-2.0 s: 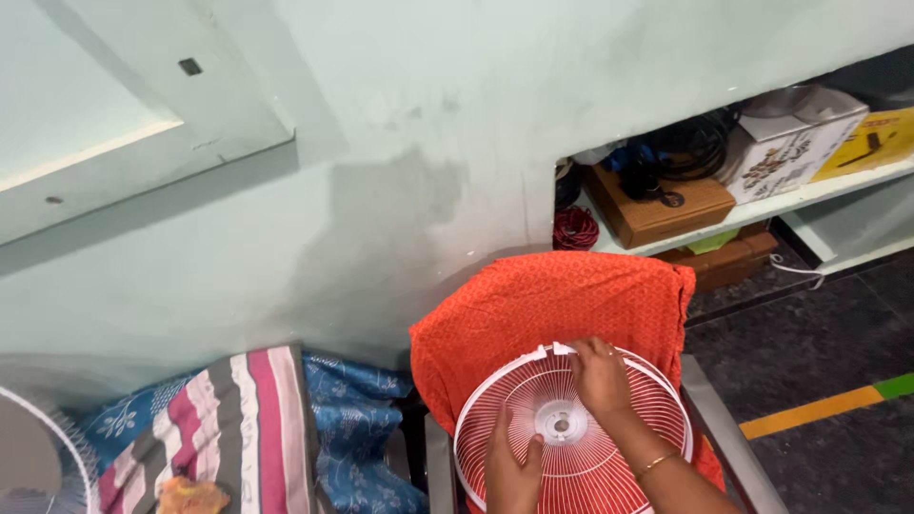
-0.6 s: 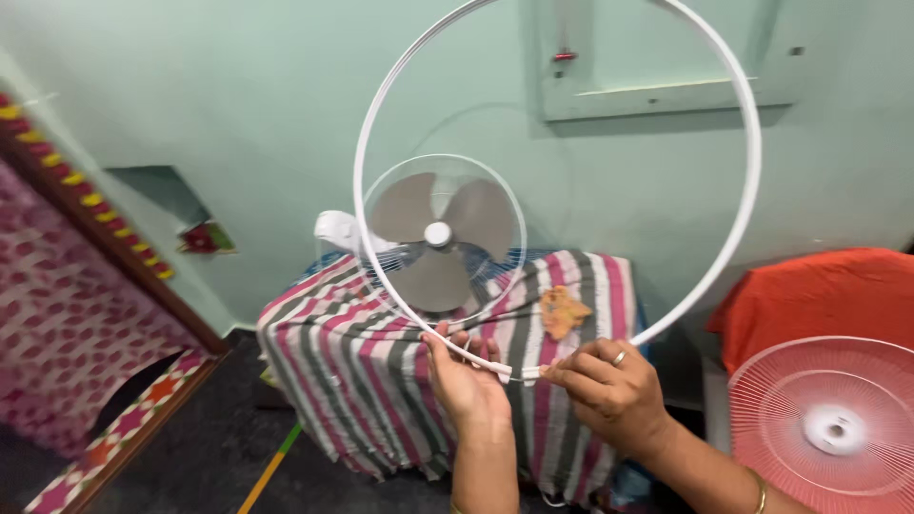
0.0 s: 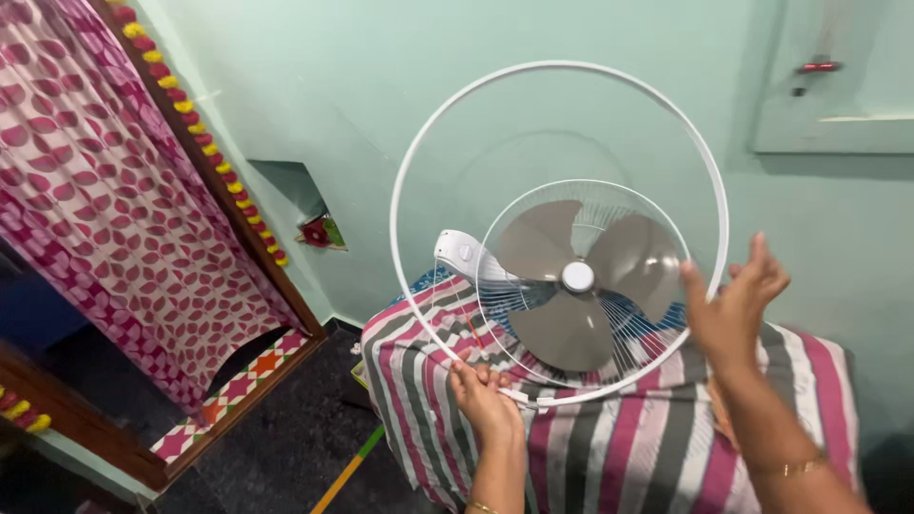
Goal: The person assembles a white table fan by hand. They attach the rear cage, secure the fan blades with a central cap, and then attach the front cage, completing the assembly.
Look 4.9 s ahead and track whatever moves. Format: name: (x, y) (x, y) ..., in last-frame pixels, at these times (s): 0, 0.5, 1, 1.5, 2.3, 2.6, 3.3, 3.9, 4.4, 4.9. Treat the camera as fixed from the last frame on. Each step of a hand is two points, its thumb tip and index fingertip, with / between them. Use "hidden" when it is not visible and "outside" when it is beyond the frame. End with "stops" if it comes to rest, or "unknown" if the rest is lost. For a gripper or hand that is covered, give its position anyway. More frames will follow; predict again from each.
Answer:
white plastic fan rim ring: (558, 233) (583, 263) (592, 290) (578, 292) (571, 279) (570, 283) (563, 282) (553, 285) (548, 288) (545, 292)
left hand: (454, 365)/(466, 354) (481, 317)/(479, 317) (501, 248)/(486, 236) (510, 213)/(508, 215) (552, 189)/(553, 186) (552, 193)/(552, 191) (620, 210)/(630, 192) (655, 226)/(655, 227) (654, 227)/(652, 227) (668, 268)/(669, 234)
right hand: (688, 270)/(763, 241) (706, 250)/(714, 237) (726, 297)/(737, 289) (680, 253)/(687, 243) (630, 200)/(627, 193) (634, 207)/(630, 199) (666, 239)/(669, 231) (677, 300)/(679, 294) (674, 326)/(675, 325) (674, 328)/(677, 322)

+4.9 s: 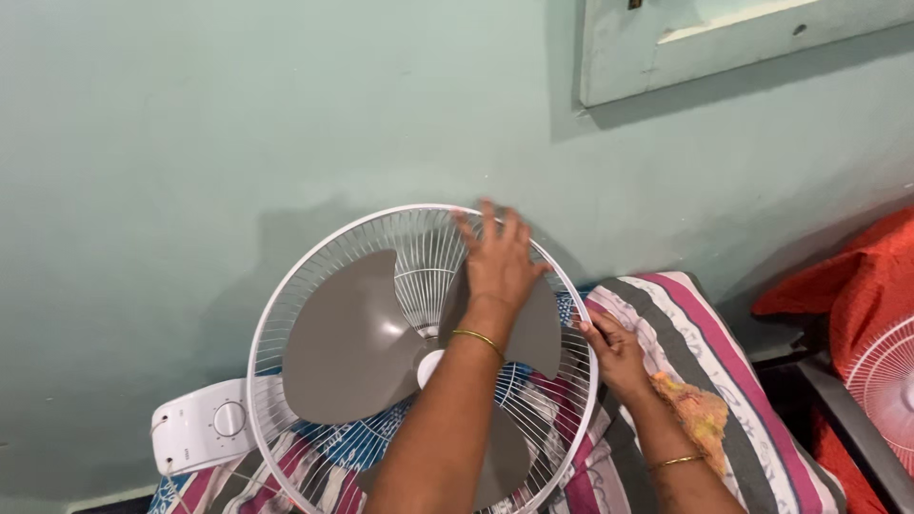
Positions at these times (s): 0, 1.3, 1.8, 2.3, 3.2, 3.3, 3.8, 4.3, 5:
white plastic fan rim ring: (423, 368) (417, 369) (415, 361) (442, 357) (439, 346) (440, 349) (456, 343) (445, 388) (445, 388)
left hand: (550, 268)/(528, 222) (578, 305)/(574, 283) (598, 319)/(579, 276) (402, 385)/(368, 369) (360, 446)/(344, 439) (361, 455)/(339, 445) (404, 470)/(361, 491) (716, 480)/(635, 445) outside
right hand: (582, 325)/(577, 311) (595, 371)/(596, 364) (589, 387)/(585, 383) (596, 384)/(623, 367) outside/(404, 495) outside/(443, 504) outside/(503, 508) (736, 510)/(727, 474) outside

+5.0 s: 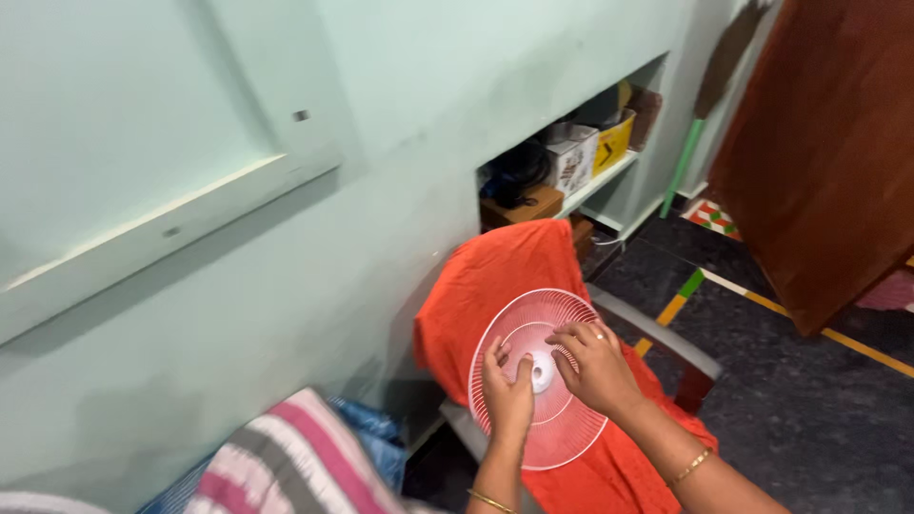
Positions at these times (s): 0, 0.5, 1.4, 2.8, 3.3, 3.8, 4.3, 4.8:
white front fan cage with logo: (538, 376) (543, 364) (551, 362) (413, 430) outside outside outside outside
left hand: (529, 357)/(500, 336) (532, 322)/(508, 318) (518, 314)/(501, 331) outside outside outside outside outside
right hand: (554, 355)/(550, 340) (555, 295)/(549, 283) (532, 299)/(525, 296) (509, 360)/(488, 385) (387, 411)/(358, 435) outside (142, 484)/(168, 454) (200, 462)/(234, 435)

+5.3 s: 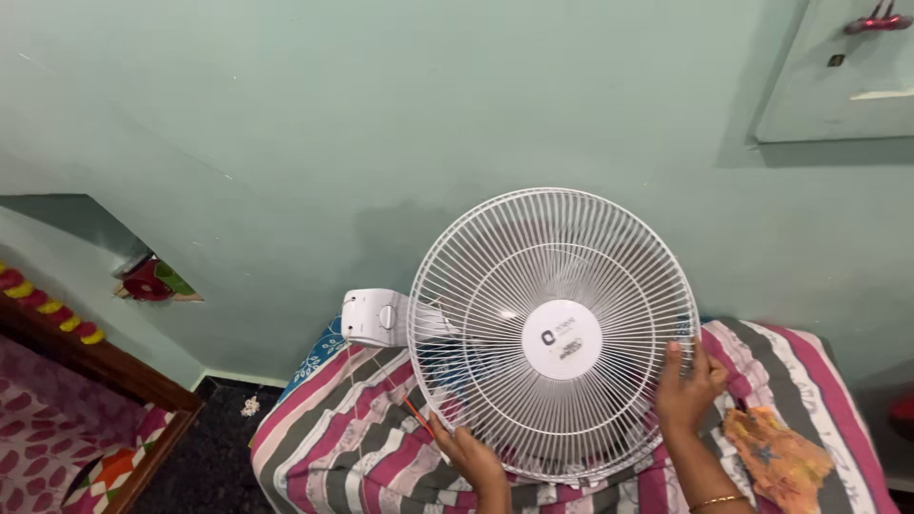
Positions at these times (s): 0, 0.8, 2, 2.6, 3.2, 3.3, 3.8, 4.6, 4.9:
left hand: (458, 428)/(432, 413) (455, 420)/(416, 390) (442, 390)/(423, 391) (445, 375)/(412, 377) (442, 374)/(408, 368) (446, 372)/(411, 368) (448, 376)/(413, 372) (477, 364)/(405, 372) (480, 364)/(405, 370)
right hand: (670, 348)/(699, 338) (675, 350)/(697, 329) (663, 286)/(674, 278) (661, 276)/(689, 267) (656, 287)/(678, 279) (653, 293)/(679, 281) (650, 277)/(673, 265) (648, 264)/(669, 254) (648, 261)/(674, 253)

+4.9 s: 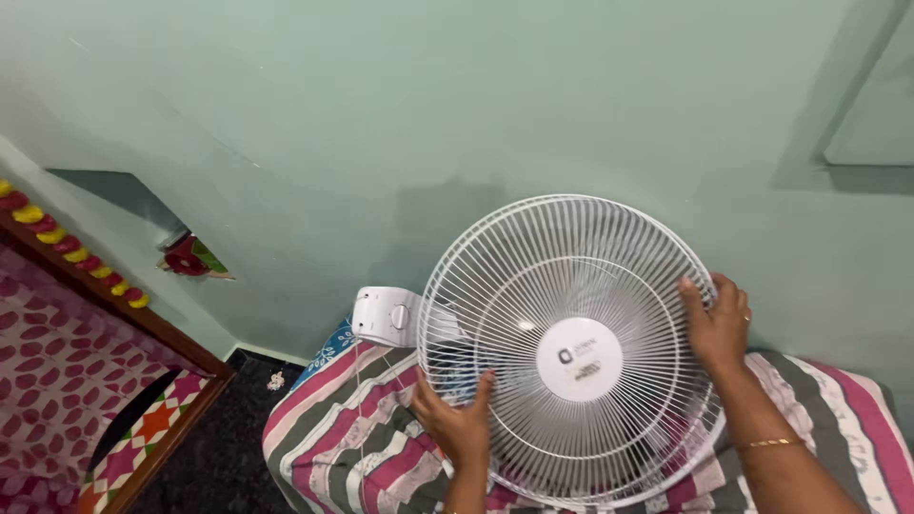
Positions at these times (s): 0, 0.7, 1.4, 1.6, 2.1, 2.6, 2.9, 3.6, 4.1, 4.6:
white front fan cage with logo: (577, 356) (588, 365) (582, 365) (580, 365) (581, 364) (583, 361) (583, 351) (592, 360) (604, 362) (590, 372)
left hand: (491, 372)/(414, 367) (485, 377)/(420, 381) (486, 372)/(423, 374) (485, 373)/(421, 375) (485, 371)/(418, 373) (484, 369)/(418, 364) (491, 368)/(427, 363) (493, 359)/(420, 342) (492, 350)/(422, 334) (511, 355)/(430, 319)
right hand: (684, 282)/(716, 275) (681, 296)/(727, 278) (666, 310)/(710, 290) (662, 307)/(706, 287) (666, 305)/(708, 286) (671, 287)/(717, 265) (616, 248)/(649, 210) (651, 258)/(693, 231) (664, 243)/(705, 215) (638, 261)/(675, 248)

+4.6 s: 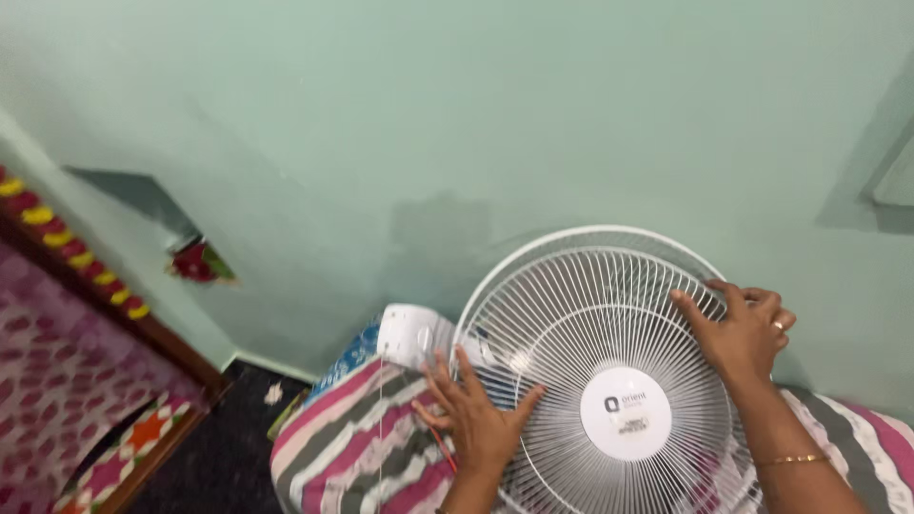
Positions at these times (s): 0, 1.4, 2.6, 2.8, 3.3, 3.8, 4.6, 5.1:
white plastic fan rim ring: (603, 383) (588, 387) (592, 382) (592, 376) (589, 378) (586, 372) (578, 380) (595, 368)
white front fan cage with logo: (621, 408) (611, 427) (607, 410) (605, 404) (605, 407) (603, 401) (596, 416) (603, 390)
left hand: (539, 385)/(455, 343) (598, 322)/(544, 255) (563, 251)/(555, 249) (566, 249)/(559, 243) (563, 250)/(556, 243) (560, 250)/(555, 240) (556, 250)/(548, 242) (538, 253)/(522, 249)
right hand: (674, 295)/(711, 284) (744, 404)/(795, 424) (678, 270)/(678, 268) (676, 271)/(683, 263) (671, 272)/(679, 267) (672, 277)/(680, 262) (697, 305)/(704, 288) (571, 248)/(572, 241)

